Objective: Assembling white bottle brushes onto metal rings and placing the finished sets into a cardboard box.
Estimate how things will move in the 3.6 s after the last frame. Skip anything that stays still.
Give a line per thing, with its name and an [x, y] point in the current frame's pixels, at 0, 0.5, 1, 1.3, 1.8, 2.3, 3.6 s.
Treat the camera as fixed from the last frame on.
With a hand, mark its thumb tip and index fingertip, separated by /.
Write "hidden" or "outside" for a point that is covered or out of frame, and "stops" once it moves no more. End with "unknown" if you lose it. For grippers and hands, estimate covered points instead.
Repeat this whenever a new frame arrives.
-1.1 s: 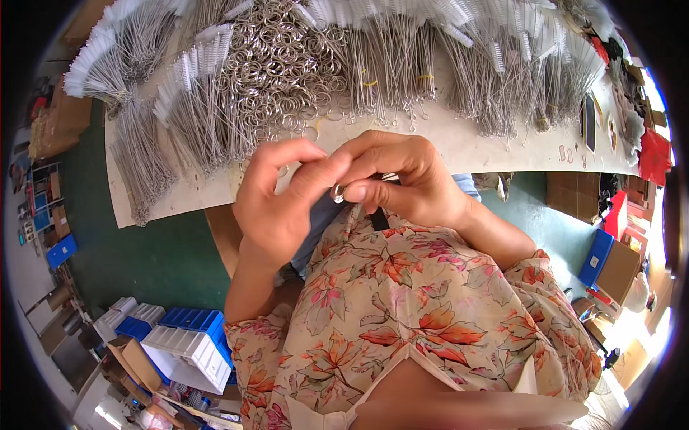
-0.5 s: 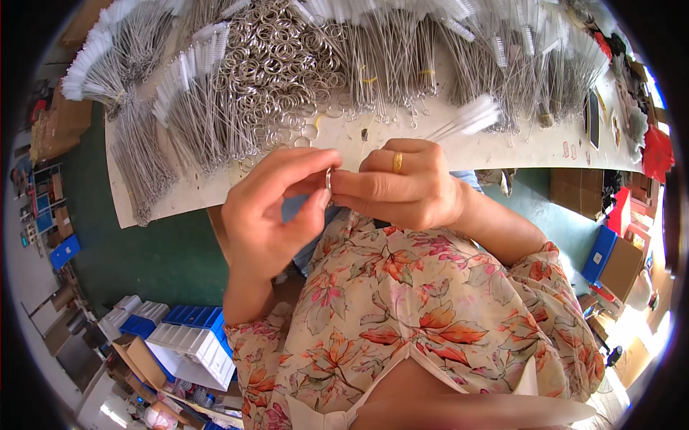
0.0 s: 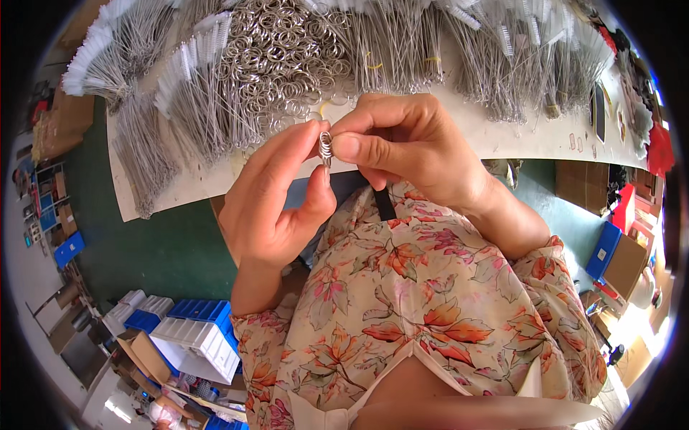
metal split ring: [326, 154] [309, 150] [355, 154] [350, 150] stops
set of white bottle brushes: [326, 143] [324, 156] [438, 133] [426, 133] stops
small bunch of white bottle brushes: hidden hidden hidden hidden hidden [527, 16] [578, 28]
left hand: [314, 162]/[304, 120] [303, 157]/[294, 115] [144, 146]/[140, 155] [132, 157]/[135, 161] [115, 127]/[119, 129] [178, 106]/[175, 109] [208, 103]/[232, 102]
right hand: [341, 145]/[331, 148] [340, 157]/[337, 153] [380, 155]/[368, 147] [378, 118]/[369, 112] [352, 20]/[362, 14] [521, 35]/[522, 38] unknown

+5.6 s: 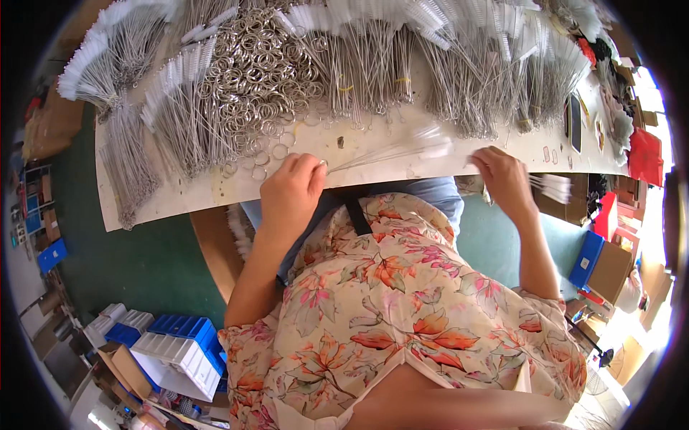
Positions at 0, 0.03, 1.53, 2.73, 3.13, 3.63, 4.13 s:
metal split ring: [322, 167] [321, 165] [301, 142] [249, 88] [156, 94] [118, 265] hidden
set of white bottle brushes: [393, 152] [395, 152] [339, 177] [308, 148] [224, 146] [158, 303] [254, 272]
small bunch of white bottle brushes: [534, 182] [524, 181] [345, 193] hidden hidden hidden hidden
left hand: [325, 172]/[313, 169] [323, 170]/[313, 169] [297, 142]/[302, 108] [219, 83]/[248, 72] [131, 100]/[146, 89] [107, 279]/[112, 266] [271, 243]/[269, 239]
right hand: [480, 163]/[476, 160] [470, 163]/[465, 159] [327, 154]/[324, 146] [298, 118]/[287, 113] [338, 105]/[331, 104] [341, 168]/[341, 165] [339, 157]/[340, 158]

